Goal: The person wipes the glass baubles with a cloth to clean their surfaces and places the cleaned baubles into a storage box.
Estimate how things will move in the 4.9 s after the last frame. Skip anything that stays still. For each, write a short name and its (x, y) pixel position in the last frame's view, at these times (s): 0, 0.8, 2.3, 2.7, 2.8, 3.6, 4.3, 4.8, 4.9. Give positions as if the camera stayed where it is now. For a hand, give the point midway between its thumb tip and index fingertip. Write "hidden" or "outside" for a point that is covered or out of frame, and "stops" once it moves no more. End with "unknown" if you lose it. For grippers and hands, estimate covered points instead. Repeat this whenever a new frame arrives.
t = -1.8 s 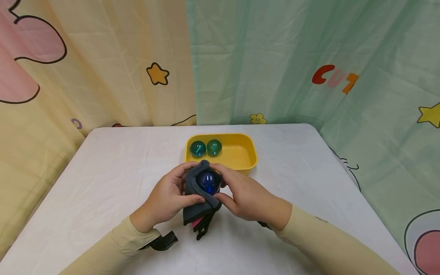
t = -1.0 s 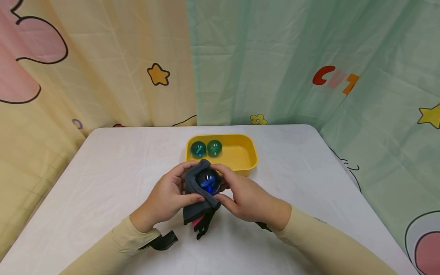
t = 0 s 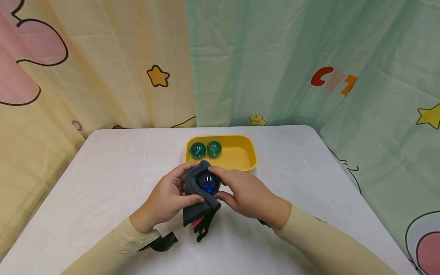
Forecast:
blue glass bauble: (208, 183) (209, 182) (206, 183) (205, 182) (205, 182) (204, 181) (220, 156) (227, 150) (227, 149)
dark grey cloth: (197, 200) (196, 200) (194, 202) (193, 200) (193, 200) (192, 199) (165, 187) (139, 186) (145, 189)
left hand: (202, 182) (202, 183) (200, 183) (198, 181) (199, 181) (197, 180) (167, 170) (150, 172) (157, 176)
right hand: (209, 184) (208, 183) (207, 183) (206, 183) (207, 183) (205, 183) (218, 160) (225, 152) (225, 151)

